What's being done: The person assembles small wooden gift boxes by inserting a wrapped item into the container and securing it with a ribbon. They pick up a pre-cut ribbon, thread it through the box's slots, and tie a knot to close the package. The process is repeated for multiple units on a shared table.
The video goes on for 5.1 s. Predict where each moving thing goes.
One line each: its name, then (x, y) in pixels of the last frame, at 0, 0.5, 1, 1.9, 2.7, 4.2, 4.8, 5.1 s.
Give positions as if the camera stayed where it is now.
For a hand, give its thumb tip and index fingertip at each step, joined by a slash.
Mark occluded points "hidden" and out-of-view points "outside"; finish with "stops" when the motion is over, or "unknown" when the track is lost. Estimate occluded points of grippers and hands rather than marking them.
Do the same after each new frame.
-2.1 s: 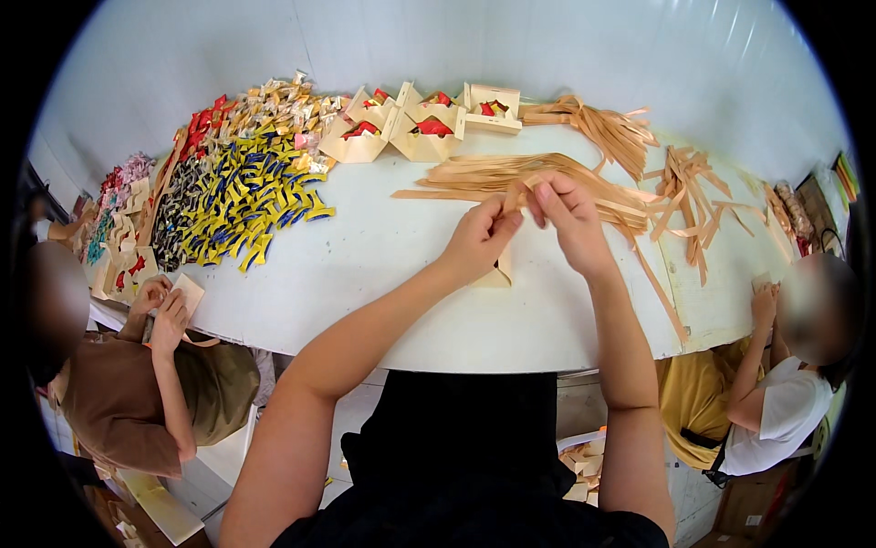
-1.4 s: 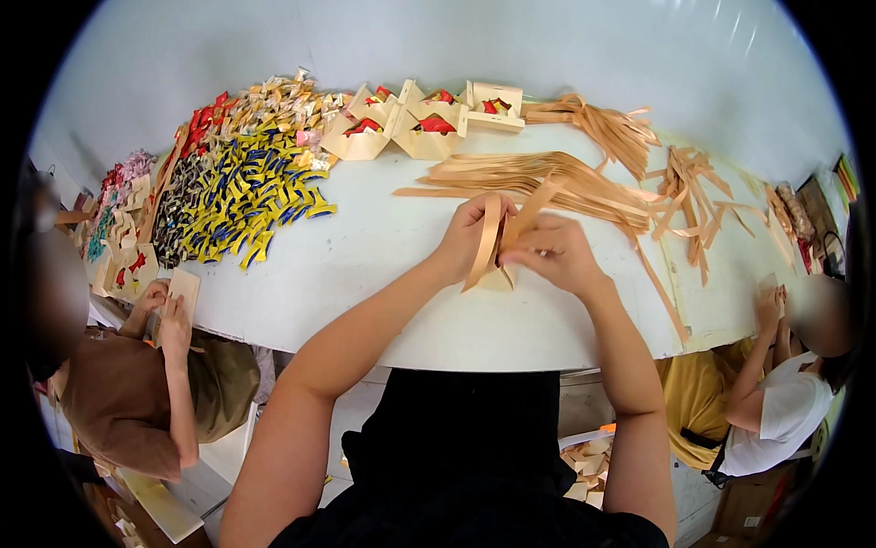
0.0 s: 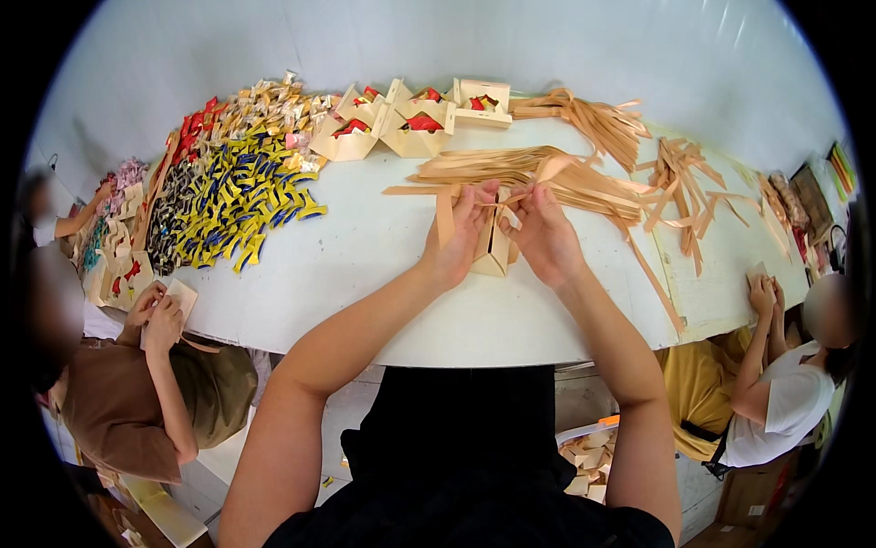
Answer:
small wooden gift box: (493, 244) (478, 229) (482, 250) (496, 227) (487, 252) (492, 253) (592, 251) hidden
peach satin ribbon: (498, 205) (482, 210) (489, 216) (498, 211) (507, 213) (505, 214) (624, 242) (650, 469)
left hand: (465, 185)/(490, 201) (437, 180)/(448, 190) (489, 206)/(473, 188) (488, 204)/(493, 208) (500, 217)/(498, 199) (495, 211)/(500, 216) (499, 222)/(481, 175) (387, 266)/(351, 198)
right hand: (540, 182)/(532, 190) (513, 201)/(522, 235) (491, 218)/(500, 217) (512, 209)/(518, 218) (518, 206)/(524, 224) (502, 215)/(506, 214) (653, 250)/(646, 247) (674, 471)/(682, 455)

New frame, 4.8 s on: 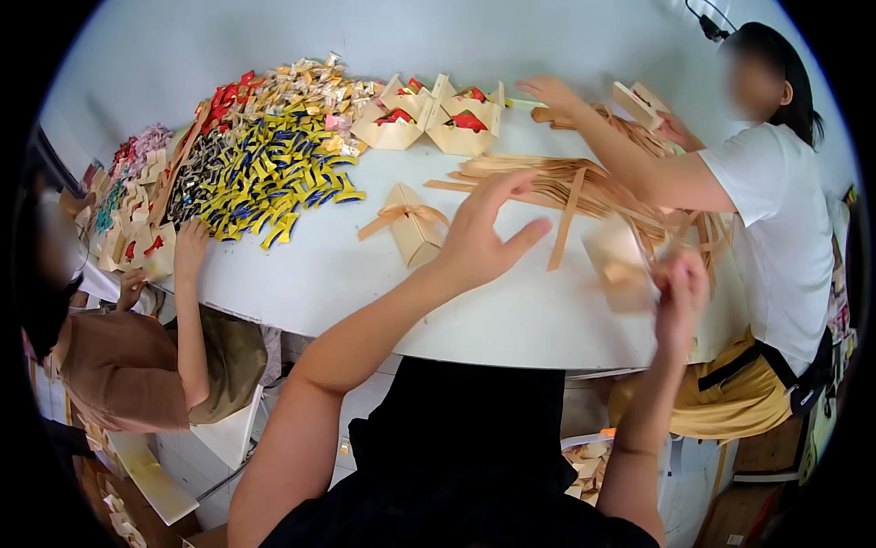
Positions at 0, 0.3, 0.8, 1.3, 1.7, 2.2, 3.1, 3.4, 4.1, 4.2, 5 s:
peach satin ribbon: (650, 258) (653, 475) hidden hidden hidden hidden hidden hidden hidden hidden hidden
wooden gift box with ribbon bow: (413, 226) (413, 226) (477, 215) (598, 361) hidden hidden hidden hidden hidden hidden hidden
small wooden gift box: (463, 130) (463, 130) (463, 130) (463, 130) (463, 130) (467, 132) (527, 239) (515, 260) (491, 260) (489, 260) (502, 236)
left hand: (541, 227)/(528, 180) (422, 259)/(393, 187) (480, 241)/(460, 186) (569, 407)/(599, 347) (489, 190)/(465, 162) (435, 135)/(425, 157) (493, 210)/(493, 226) (498, 227)/(503, 230) (496, 234)/(504, 230) (497, 237)/(507, 232) (495, 242)/(496, 219)
right hand: (676, 268)/(670, 265) (676, 478)/(683, 465) (574, 395)/(572, 366) (618, 349)/(626, 315) (654, 452)/(658, 424) (632, 439)/(626, 418) (569, 295)/(574, 269) (531, 308)/(527, 294) (505, 282)/(500, 273) (505, 282)/(496, 266) (562, 233)/(559, 208)

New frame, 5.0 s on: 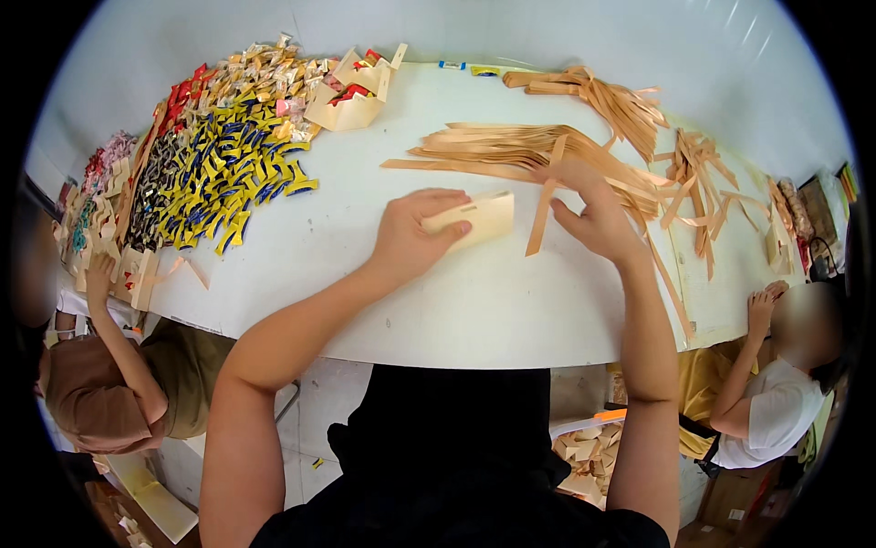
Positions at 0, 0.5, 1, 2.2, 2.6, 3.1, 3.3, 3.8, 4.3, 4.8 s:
small wooden gift box: (472, 222) (468, 209) (473, 212) (473, 229) (476, 234) (502, 222) (506, 222) (509, 240) stops
peach satin ribbon: (546, 195) (525, 203) (570, 203) (542, 209) (546, 209) (465, 188) (475, 190) (515, 177) (532, 187) (531, 192)
peach satin ribbon: hidden hidden hidden hidden hidden hidden hidden hidden (577, 157) (630, 144)
left hand: (466, 227)/(466, 201) (461, 214)/(457, 187) (465, 214)/(454, 189) (459, 203)/(463, 208) (457, 196)/(459, 201) (348, 146)/(354, 151) (412, 167)/(402, 202) (506, 167)/(518, 182) (541, 198)/(536, 193) (518, 183)/(516, 200)
right hand: (543, 214)/(540, 185) (521, 207)/(517, 206) (500, 196)/(488, 217) (475, 203)/(473, 230) (474, 199)/(480, 234) (496, 212)/(515, 230) (496, 212)/(514, 233) (495, 211)/(507, 223) (555, 146)/(604, 154) (587, 26)/(622, 33)

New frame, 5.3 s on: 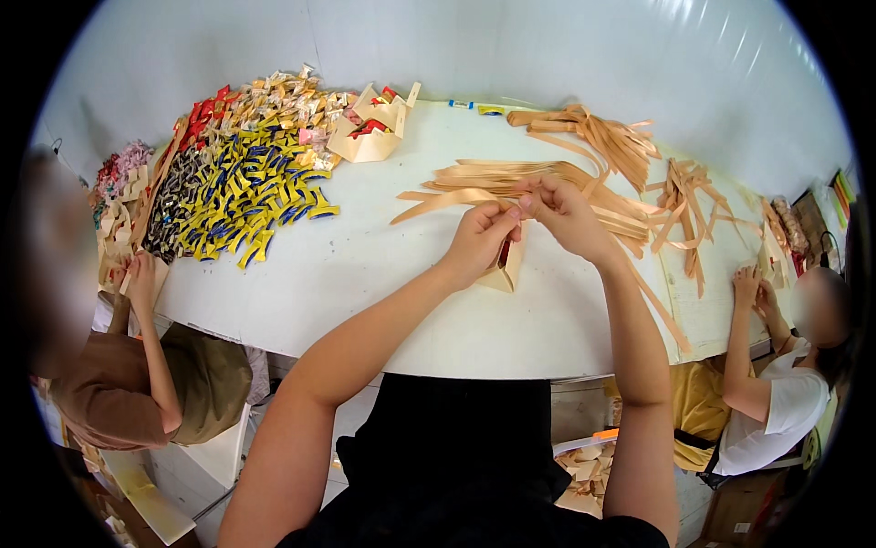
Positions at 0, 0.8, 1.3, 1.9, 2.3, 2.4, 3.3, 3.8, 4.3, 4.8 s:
small wooden gift box: (502, 263) (516, 259) (502, 255) (500, 229) (495, 249) (493, 246) (498, 236) (498, 234) (497, 237) (494, 255)
peach satin ribbon: (513, 208) (518, 212) (503, 212) (506, 205) (494, 227) (490, 231) (502, 223) (497, 223) (496, 211) (511, 221)
left hand: (516, 209)/(523, 222) (516, 215)/(526, 217) (497, 205)/(508, 203) (445, 182)/(464, 187) (456, 198)/(447, 189) (456, 197)/(440, 173) (488, 225)/(478, 229) (484, 226)/(478, 232) (497, 209)/(503, 206) (504, 226)/(499, 216)
right hand: (522, 197)/(520, 189) (515, 223)/(521, 222) (509, 211)/(504, 223) (556, 187)/(558, 200) (515, 219)/(531, 240) (505, 244)/(523, 253) (517, 225)/(518, 235) (519, 219)/(523, 203) (513, 212)/(521, 209) (527, 214)/(530, 224)

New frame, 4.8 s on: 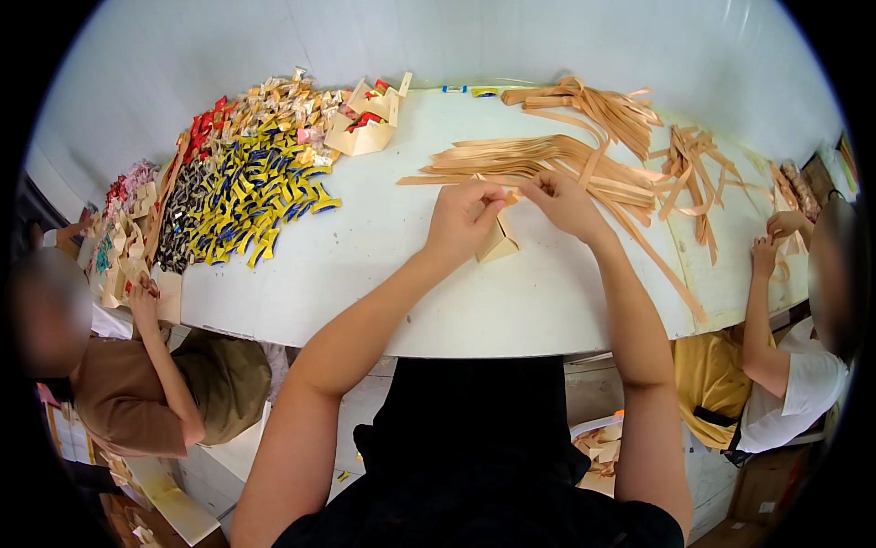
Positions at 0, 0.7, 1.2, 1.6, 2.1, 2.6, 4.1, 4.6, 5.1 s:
small wooden gift box: (495, 233) (493, 232) (491, 234) (494, 225) (614, 276) hidden hidden hidden hidden
peach satin ribbon: (509, 197) (498, 198) (500, 200) (491, 198) (639, 259) hidden hidden hidden hidden
small wooden gift box: (360, 132) (360, 132) (360, 132) (360, 132) (360, 132) (364, 130) (492, 250) (503, 250) (500, 240)
left hand: (501, 203)/(496, 192) (490, 188)/(481, 184) (494, 200)/(501, 197) (472, 181)/(481, 189) (353, 137)/(355, 148) (340, 123)/(337, 133) (484, 227)/(501, 222) (506, 250)/(502, 230) (496, 243)/(491, 222)
right hand: (525, 189)/(530, 200) (498, 209)/(501, 210) (496, 207)/(502, 198) (506, 190)/(509, 193) (665, 255)/(668, 258) (685, 475)/(666, 462) (506, 239)/(507, 232) (519, 227)/(518, 216) (573, 203)/(568, 196)

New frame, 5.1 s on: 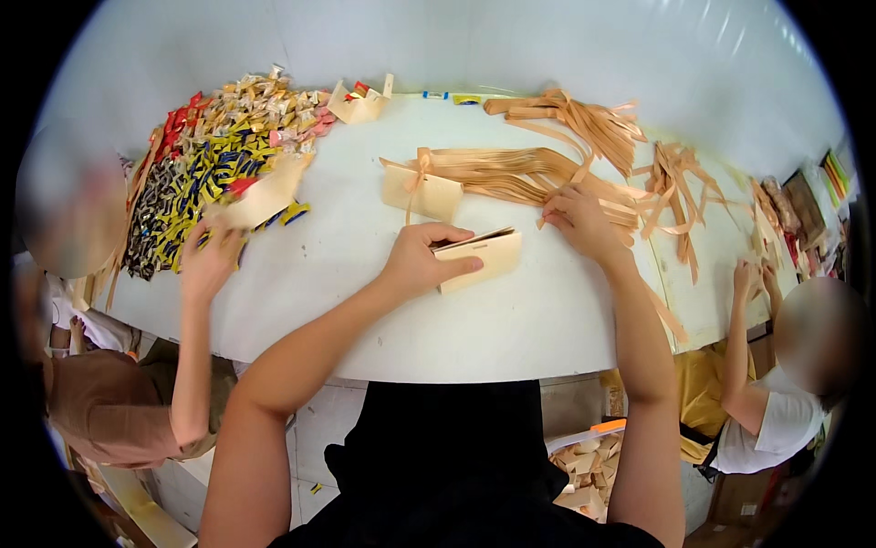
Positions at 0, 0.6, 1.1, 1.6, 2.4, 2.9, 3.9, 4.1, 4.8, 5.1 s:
small wooden gift box: (479, 259) (478, 247) (471, 250) (474, 248) (472, 263) (497, 271) (489, 268) (482, 276) (484, 277) (480, 283)
peach satin ribbon: (586, 164) (581, 186) (563, 235) (564, 238) (563, 241) (497, 239) (479, 194) (491, 231) (485, 211) (503, 228)
left hand: (475, 262)/(470, 239) (479, 251)/(473, 227) (479, 253)/(471, 229) (482, 257)/(469, 231) (469, 241)/(468, 240) (485, 237)/(479, 235) (490, 194)/(498, 203) (488, 204)/(495, 215) (497, 223)/(506, 234) (497, 223)/(507, 240)
right hand: (556, 220)/(551, 212) (592, 180)/(580, 186) (493, 242)/(491, 257) (493, 239)/(494, 256) (488, 241)/(488, 253) (501, 243)/(519, 252) (487, 244)/(510, 258) (501, 245)/(520, 260) (502, 180)/(491, 168) (510, 225)/(504, 216)

